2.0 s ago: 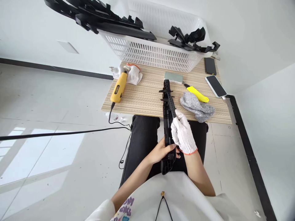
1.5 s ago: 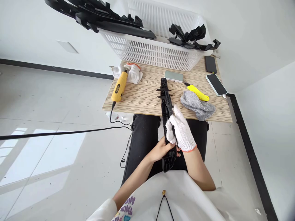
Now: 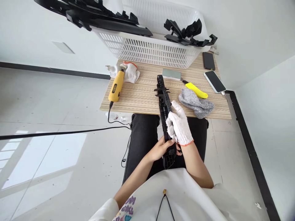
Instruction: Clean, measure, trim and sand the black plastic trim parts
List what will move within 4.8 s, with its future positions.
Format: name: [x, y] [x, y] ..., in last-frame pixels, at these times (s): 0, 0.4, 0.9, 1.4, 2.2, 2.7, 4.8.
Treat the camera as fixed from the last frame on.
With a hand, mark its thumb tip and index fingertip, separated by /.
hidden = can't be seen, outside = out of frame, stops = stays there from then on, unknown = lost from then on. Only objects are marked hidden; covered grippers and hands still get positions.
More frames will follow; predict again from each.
black caliper: [166, 99] [171, 101] [175, 101] [166, 102] [165, 103] [165, 102] [199, 79]
long black plastic trim part: [165, 123] [161, 116] [152, 71] [153, 73] [155, 76] [153, 76] outside
left hand: [175, 139]/[175, 141] [173, 137]/[169, 126] [164, 102]/[162, 96] unknown
right hand: [169, 113]/[173, 102] [174, 115]/[176, 103] [176, 120]/[184, 103] [169, 118]/[173, 104] [168, 119]/[168, 111] [169, 118]/[169, 110] outside

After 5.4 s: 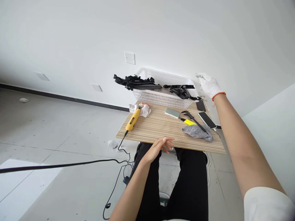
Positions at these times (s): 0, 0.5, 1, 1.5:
long black plastic trim part: [179, 87] [178, 86] [191, 83] [187, 90]

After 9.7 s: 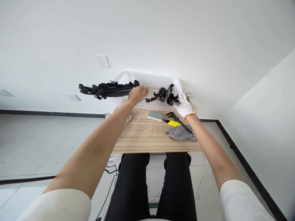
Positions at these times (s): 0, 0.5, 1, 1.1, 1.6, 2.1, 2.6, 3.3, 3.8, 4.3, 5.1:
long black plastic trim part: hidden hidden hidden hidden [118, 89] [137, 76] [194, 146] [191, 136] [188, 129] [159, 140] [128, 132]
left hand: [146, 88]/[148, 92] [146, 88]/[149, 91] [99, 60]/[98, 56] [107, 98]/[107, 81] [94, 97]/[101, 89] [100, 102]/[104, 85] [116, 167]/[124, 144] outside/[163, 214] [179, 211]/[183, 182] [166, 189]/[167, 185] [157, 183]/[159, 183]
right hand: [174, 104]/[178, 94] [174, 103]/[180, 90] [195, 87]/[198, 76] [167, 76]/[167, 66] [112, 96]/[115, 95] [138, 89]/[145, 88] [230, 195]/[234, 194] unknown

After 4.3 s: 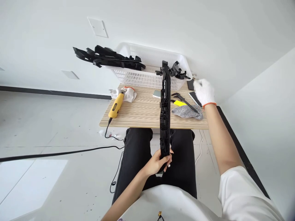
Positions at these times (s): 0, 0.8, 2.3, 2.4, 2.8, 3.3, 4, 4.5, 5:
long black plastic trim part: [176, 71] [171, 71] [179, 71] [178, 71] [169, 69] [164, 69] [166, 68] [175, 69] [175, 71]
long black plastic trim part: [165, 117] [135, 107] [148, 112] [152, 115] [155, 126] [165, 116] [171, 110] stops
left hand: [172, 155]/[173, 154] [165, 151]/[166, 151] [166, 150]/[165, 148] [166, 149]/[166, 147] [166, 146]/[165, 145] [171, 123]/[173, 132] [145, 77]/[141, 64] [176, 68]/[177, 69] [170, 74]/[175, 70]

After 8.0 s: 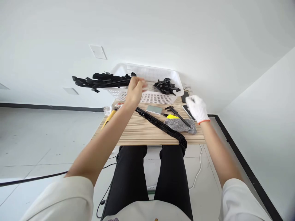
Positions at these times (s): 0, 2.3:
long black plastic trim part: [162, 126] [143, 136]
left hand: [144, 81]/[145, 81] [145, 153]/[145, 147]

